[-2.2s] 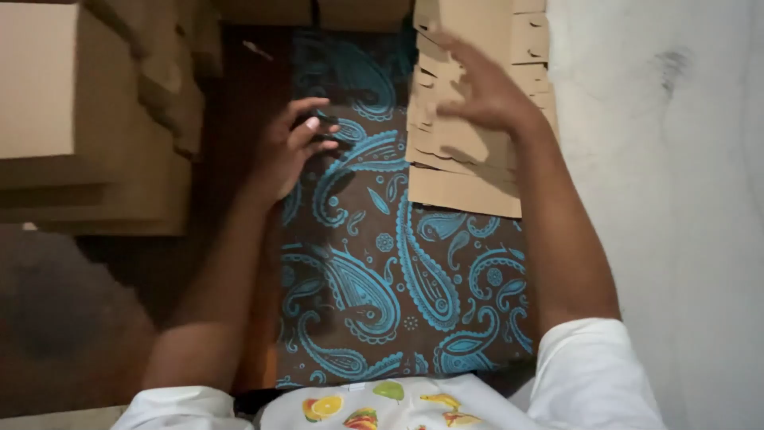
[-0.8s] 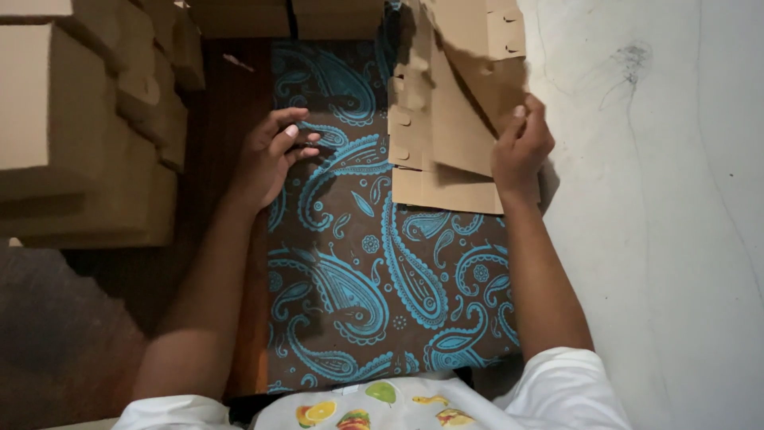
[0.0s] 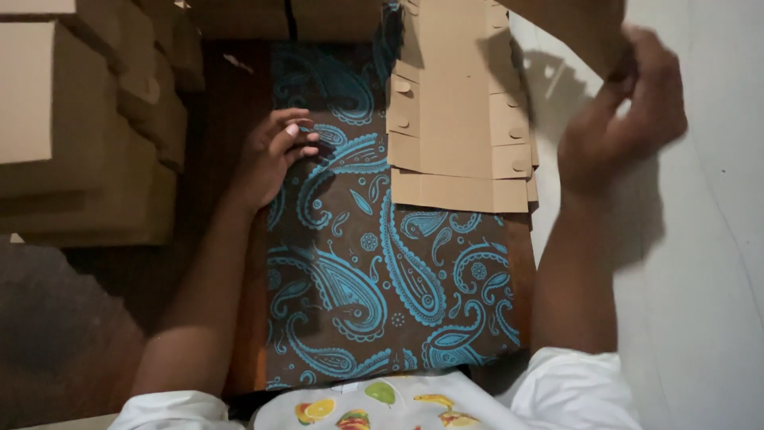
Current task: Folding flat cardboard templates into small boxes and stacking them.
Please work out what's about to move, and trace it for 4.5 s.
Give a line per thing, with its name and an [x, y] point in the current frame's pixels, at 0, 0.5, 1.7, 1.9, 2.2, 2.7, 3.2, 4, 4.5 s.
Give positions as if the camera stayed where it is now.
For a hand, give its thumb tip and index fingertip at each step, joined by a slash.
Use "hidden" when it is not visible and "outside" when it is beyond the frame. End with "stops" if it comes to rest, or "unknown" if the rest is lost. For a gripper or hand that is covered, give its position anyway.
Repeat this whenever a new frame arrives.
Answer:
flat brown cardboard box template: [573, 21] [370, 199] [338, 128] [358, 111] [358, 123] [376, 197] [367, 208] [362, 208] [360, 210]
left hand: [298, 127]/[307, 116] [297, 128]/[285, 99] [237, 128]/[241, 114] [224, 133]/[256, 117] [215, 126]/[270, 142] [327, 146]/[312, 140] [319, 150]/[312, 128] [343, 150]/[346, 130] [311, 122]/[314, 125]
right hand: [632, 79]/[628, 33] [421, 299]/[387, 267] [453, 191]/[455, 182] [506, 122]/[513, 83] [506, 82]/[497, 72] [365, 104]/[344, 93] [374, 116]/[375, 79] [384, 133]/[382, 128] [395, 134]/[386, 127]

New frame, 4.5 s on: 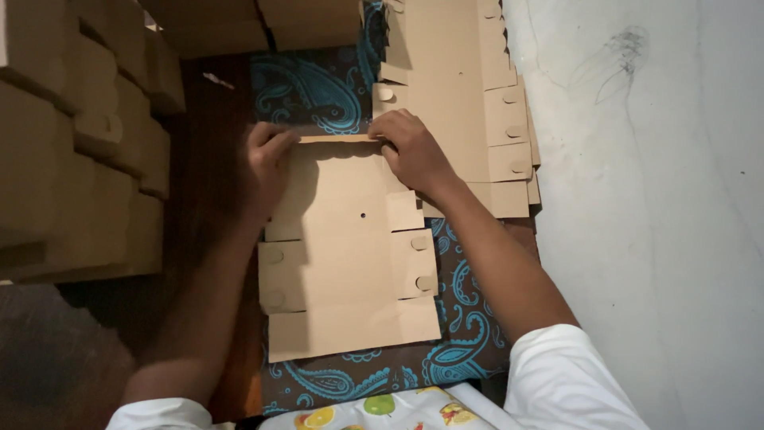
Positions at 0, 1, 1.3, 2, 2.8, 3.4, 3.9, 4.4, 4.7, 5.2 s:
left hand: [293, 139]/[296, 141] [293, 147]/[295, 152] [314, 161]/[313, 154] [316, 156]/[307, 143] [276, 140]/[278, 132] [286, 132]/[271, 119] [287, 140]/[273, 122] [281, 138]/[268, 135] [278, 134]/[285, 131] [289, 139]/[276, 123]
right hand: [381, 145]/[369, 139] [320, 219]/[319, 182] [336, 178]/[327, 144] [350, 171]/[355, 146] [392, 135]/[386, 121] [392, 122]/[402, 116] [379, 132]/[388, 117] [374, 140]/[366, 121] [376, 136]/[371, 120] [368, 138]/[383, 118]

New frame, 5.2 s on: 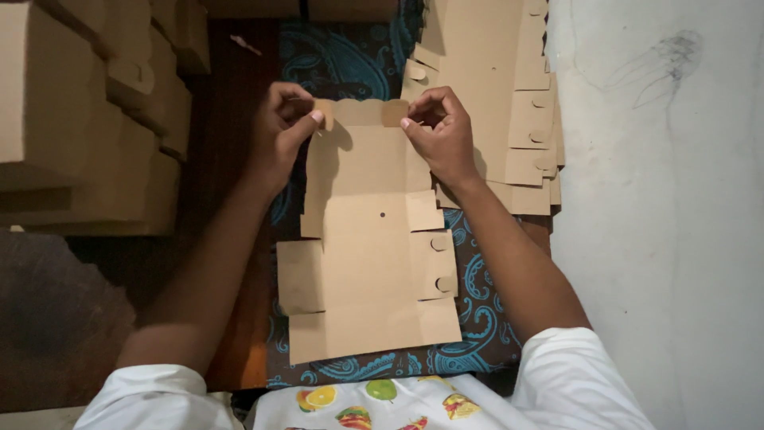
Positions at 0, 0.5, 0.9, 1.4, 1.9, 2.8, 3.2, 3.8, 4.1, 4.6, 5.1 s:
flat brown cardboard box template: [368, 223] [375, 231] [365, 197] [365, 180] [366, 186] [356, 192] [357, 187] [366, 178] [366, 182] [371, 177] [368, 168]
left hand: [319, 112]/[308, 94] [330, 122]/[323, 107] [327, 121]/[319, 131] [290, 98]/[304, 111] [322, 116]/[336, 104] [329, 107]/[331, 102] [343, 125]/[334, 116] [336, 123]/[335, 135] [322, 104]/[320, 118] [332, 125]/[327, 133] [327, 107]/[334, 111]
right hand: [401, 120]/[419, 100] [405, 120]/[408, 118] [435, 91]/[436, 79] [417, 110]/[420, 90] [420, 110]/[417, 87] [380, 153]/[387, 98] [385, 140]/[388, 116] [391, 139]/[396, 99] [390, 144]/[393, 92] [408, 116]/[409, 87] [401, 121]/[398, 110]

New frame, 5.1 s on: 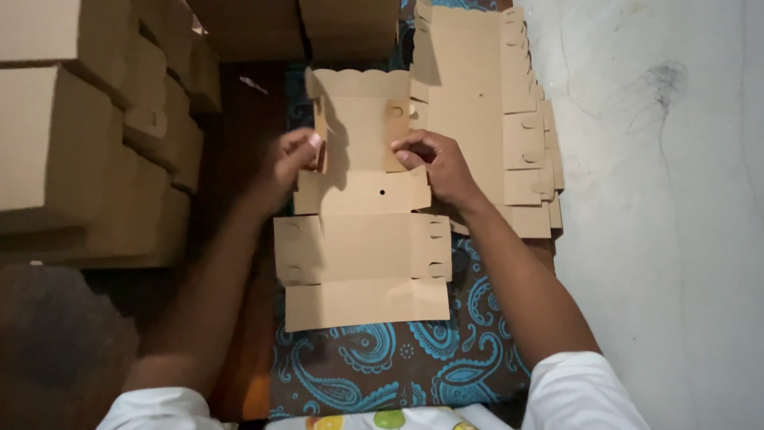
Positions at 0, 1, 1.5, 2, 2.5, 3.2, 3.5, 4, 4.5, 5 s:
flat brown cardboard box template: [366, 198] [355, 203] [352, 180] [364, 207] [363, 210] [359, 208] [362, 211] [358, 214] [351, 191] [355, 185]
left hand: [326, 142]/[332, 145] [306, 151]/[308, 134] [280, 127]/[294, 92] [306, 148]/[325, 146] [331, 178]/[332, 158] [335, 231]/[339, 196] [370, 215]/[374, 160] [343, 154]/[354, 151] [231, 96]/[298, 117] [297, 140]/[300, 109]
right hand: [397, 154]/[393, 142] [405, 180]/[390, 150] [406, 158]/[415, 161] [415, 170]/[397, 158] [431, 164]/[400, 166] [423, 171]/[401, 167] [407, 178]/[385, 165] [393, 261]/[356, 161] [412, 147]/[408, 102] [406, 183]/[410, 154]

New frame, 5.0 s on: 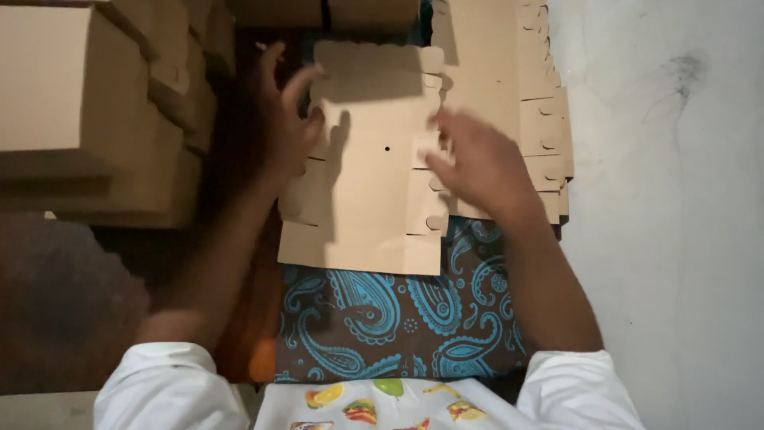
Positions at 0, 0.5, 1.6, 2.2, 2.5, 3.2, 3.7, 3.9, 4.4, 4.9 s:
flat brown cardboard box template: [371, 155] [369, 154] [371, 127] [380, 123] [381, 121] [383, 124] [384, 121] [385, 122] [388, 125] [382, 134]
left hand: [315, 107]/[321, 75] [360, 172]/[362, 151] [314, 121]/[330, 108] [367, 167]/[374, 142] [369, 169]/[375, 136] [344, 170]/[352, 138] [357, 160]/[350, 126] [357, 161]/[347, 118] [357, 169]/[344, 114] [355, 179]/[353, 130]
right hand: [425, 154]/[429, 127] [429, 229]/[428, 177] [437, 100]/[410, 61] [375, 168]/[370, 145] [377, 177]/[371, 144] [431, 179]/[414, 131] [417, 144]/[428, 109] [412, 148]/[436, 95] [418, 151]/[449, 83] [391, 163]/[386, 87]

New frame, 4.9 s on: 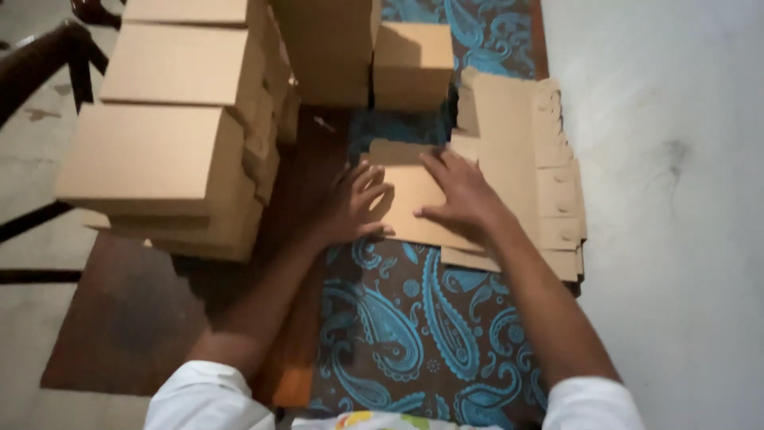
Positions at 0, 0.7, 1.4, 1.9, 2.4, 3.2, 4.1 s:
flat brown cardboard box template: [412, 195] [413, 189] [413, 230] [413, 233] [414, 231] [419, 240] [416, 247]
left hand: [387, 231]/[388, 190] [389, 221]/[388, 175] [398, 311]/[395, 267] [388, 299]/[394, 265] [380, 291]/[398, 271] [379, 346]/[388, 332] [445, 294]/[454, 262]
right hand: [419, 220]/[417, 158] [417, 214]/[410, 181] [398, 304]/[396, 272] [397, 311]/[397, 271] [465, 318]/[474, 256] [487, 310]/[476, 294] [469, 169]/[470, 147]

